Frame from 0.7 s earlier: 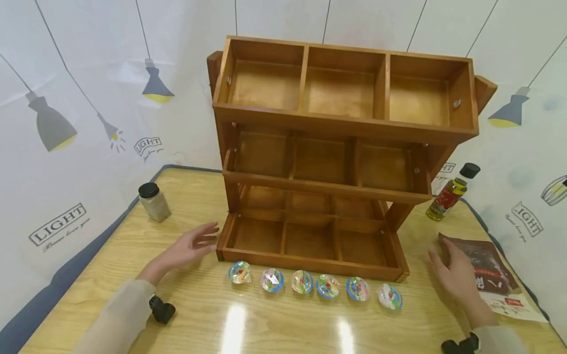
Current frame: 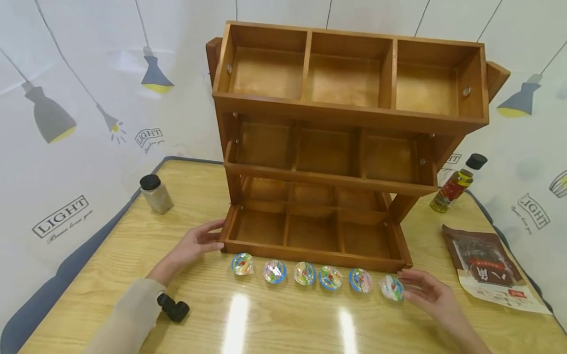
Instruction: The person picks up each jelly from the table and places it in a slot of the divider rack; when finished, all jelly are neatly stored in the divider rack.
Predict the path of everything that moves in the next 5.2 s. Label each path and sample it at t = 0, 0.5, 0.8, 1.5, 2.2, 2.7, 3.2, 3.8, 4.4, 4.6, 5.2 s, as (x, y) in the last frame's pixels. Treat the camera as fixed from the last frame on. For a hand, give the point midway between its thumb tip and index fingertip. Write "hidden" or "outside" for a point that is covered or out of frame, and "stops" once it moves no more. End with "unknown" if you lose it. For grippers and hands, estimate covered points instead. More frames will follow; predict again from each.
pink jelly cup: (392, 288) (392, 291) (392, 290) (301, 224) (254, 220) (251, 215) stops
purple jelly cup: (361, 281) (361, 281) (361, 281) (361, 281) (361, 281) (361, 281) (361, 281) (361, 281) (361, 280) (361, 280) (354, 271)
right hand: (399, 275) (386, 283) (387, 282) (299, 223) (255, 220) (253, 213) (295, 217) (358, 271) (355, 275) (356, 275) (349, 266)

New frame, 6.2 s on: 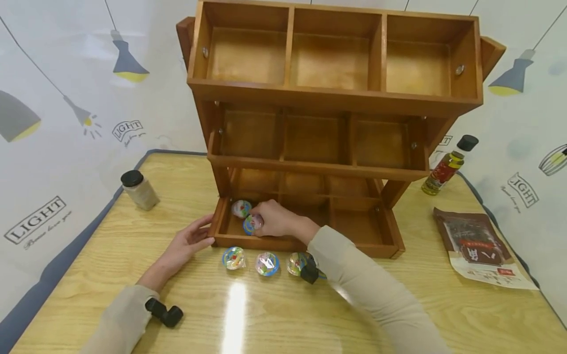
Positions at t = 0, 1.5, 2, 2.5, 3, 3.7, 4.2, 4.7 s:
yellow jelly cup: (323, 268) (323, 268) (323, 267) (323, 268) (324, 268) (298, 218) (291, 211) (292, 211)
right hand: (255, 225) (304, 233) (322, 261) (320, 263) (320, 263) (296, 216) (291, 211) (297, 206)

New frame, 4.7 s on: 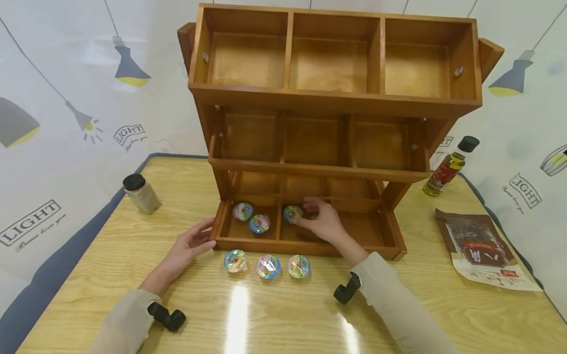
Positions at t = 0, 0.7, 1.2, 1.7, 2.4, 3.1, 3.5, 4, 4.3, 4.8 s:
yellow jelly cup: (299, 266) (299, 266) (300, 267) (300, 268) (312, 227) stops
right hand: (298, 208) (304, 262) (297, 263) (298, 264) (310, 225) (309, 229) (298, 229) (274, 262) (266, 264) (266, 265)

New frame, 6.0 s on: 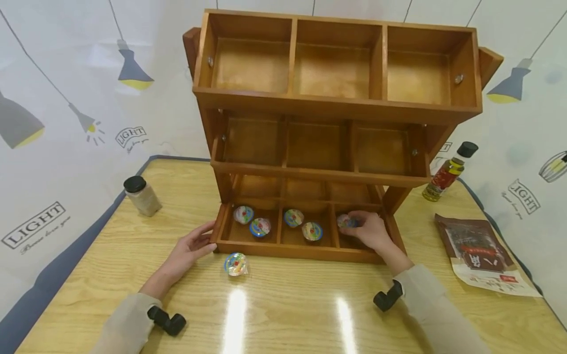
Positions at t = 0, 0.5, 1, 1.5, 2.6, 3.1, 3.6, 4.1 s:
yellow jelly cup: (236, 265) (236, 265) (236, 265) (236, 265) (233, 269) (307, 251) (371, 232) (365, 235)
right hand: (342, 219) (340, 217) (326, 220) (257, 271) (235, 265) (307, 251) (368, 230) (362, 233)

